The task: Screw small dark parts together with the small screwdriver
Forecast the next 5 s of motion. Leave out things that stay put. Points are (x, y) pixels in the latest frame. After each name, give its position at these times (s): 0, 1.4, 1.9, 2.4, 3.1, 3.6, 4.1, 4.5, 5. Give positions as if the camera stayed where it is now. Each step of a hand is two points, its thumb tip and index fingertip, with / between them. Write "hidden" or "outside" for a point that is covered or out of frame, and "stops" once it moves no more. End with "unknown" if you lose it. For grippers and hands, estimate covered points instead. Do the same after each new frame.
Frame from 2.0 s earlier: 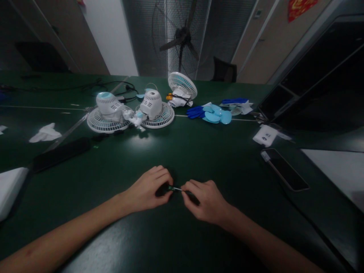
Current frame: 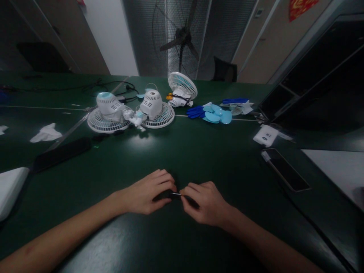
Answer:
small dark plastic part with green circuit board: (172, 194) (132, 144) (134, 142) (135, 144) (141, 149) (144, 149) (145, 152) (144, 153) (172, 187)
left hand: (170, 201)/(176, 197) (127, 144)/(125, 142) (134, 143)/(130, 141) (134, 144)/(132, 142) (140, 150)/(142, 147) (141, 151)/(142, 148) (143, 154)/(147, 149) (143, 155)/(147, 151) (169, 192)/(184, 178)

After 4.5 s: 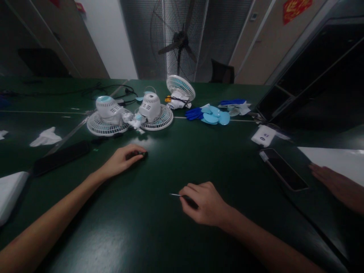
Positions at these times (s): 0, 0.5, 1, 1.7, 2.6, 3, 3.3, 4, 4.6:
small dark plastic part with green circuit board: (143, 155) (171, 188) (171, 189) (172, 190) (127, 143) stops
left hand: (142, 156)/(146, 152) (168, 193)/(182, 179) (170, 194)/(181, 179) (168, 202)/(183, 180) (126, 146)/(129, 141) (119, 149)/(119, 145) (121, 143)/(121, 143) (122, 144)/(120, 141) (125, 142)/(123, 140)
right hand: (183, 201)/(181, 200) (186, 195)/(183, 195) (190, 195)/(188, 198) (186, 193)/(182, 193) stops

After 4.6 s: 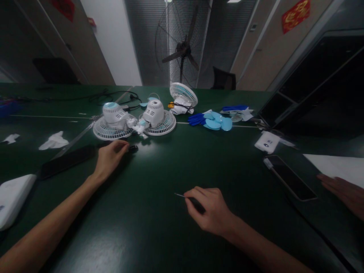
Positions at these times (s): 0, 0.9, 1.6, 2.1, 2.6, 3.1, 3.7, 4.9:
small dark plastic part with green circuit board: (133, 149) (133, 149) (135, 151) (135, 150) (135, 150) (137, 150) (172, 194) (171, 198)
left hand: (129, 147)/(128, 145) (128, 152)/(130, 144) (130, 152)/(131, 146) (132, 151)/(132, 145) (132, 150)/(133, 145) (136, 153)/(138, 150) (173, 197)/(175, 194) (170, 205)/(178, 199)

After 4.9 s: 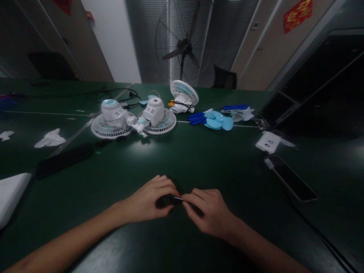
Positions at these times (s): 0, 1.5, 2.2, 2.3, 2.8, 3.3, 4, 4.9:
small black-handled screwdriver: (188, 202) (189, 202) (188, 202) (188, 202) (190, 201) (190, 202) (188, 202) (193, 195)
small dark plastic part with green circuit board: (173, 199) (130, 147) (132, 147) (135, 150) (172, 197) (172, 195) (173, 198) (174, 193)
left hand: (171, 206)/(180, 201) (126, 147)/(125, 145) (130, 149)/(131, 145) (134, 152)/(137, 148) (170, 202)/(176, 199) (168, 201)/(175, 197) (172, 203)/(176, 201) (171, 201)/(181, 190)
right hand: (187, 203)/(182, 202) (189, 205)/(184, 204) (188, 205)/(184, 204) (188, 204)/(184, 204) (189, 202)/(184, 202) (190, 204)/(186, 205) (188, 203)/(183, 203) (192, 196)/(188, 195)

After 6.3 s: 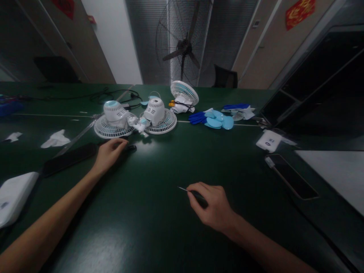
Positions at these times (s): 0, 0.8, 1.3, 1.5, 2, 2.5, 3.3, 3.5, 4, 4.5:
small dark plastic part with green circuit board: (131, 148) (133, 148) (165, 179) (172, 189) (171, 190) (173, 194) (135, 151) stops
left hand: (127, 144)/(127, 143) (132, 146)/(131, 145) (162, 181)/(168, 177) (169, 193)/(176, 188) (169, 196)/(176, 188) (171, 201)/(178, 192) (134, 153)/(136, 145) (128, 153)/(128, 145) (125, 148)/(123, 147) (130, 149)/(131, 145)

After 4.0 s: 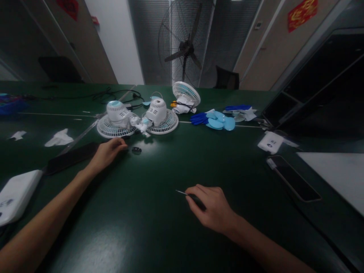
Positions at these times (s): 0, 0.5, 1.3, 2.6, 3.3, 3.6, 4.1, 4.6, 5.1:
small dark plastic part with green circuit board: (136, 151) (136, 150) (138, 150) (174, 192) stops
left hand: (128, 147)/(126, 147) (132, 149)/(133, 145) (139, 150)/(139, 146) (173, 197)/(179, 191) (174, 199)/(180, 191) (175, 201)/(182, 191) (175, 200)/(184, 186) stops

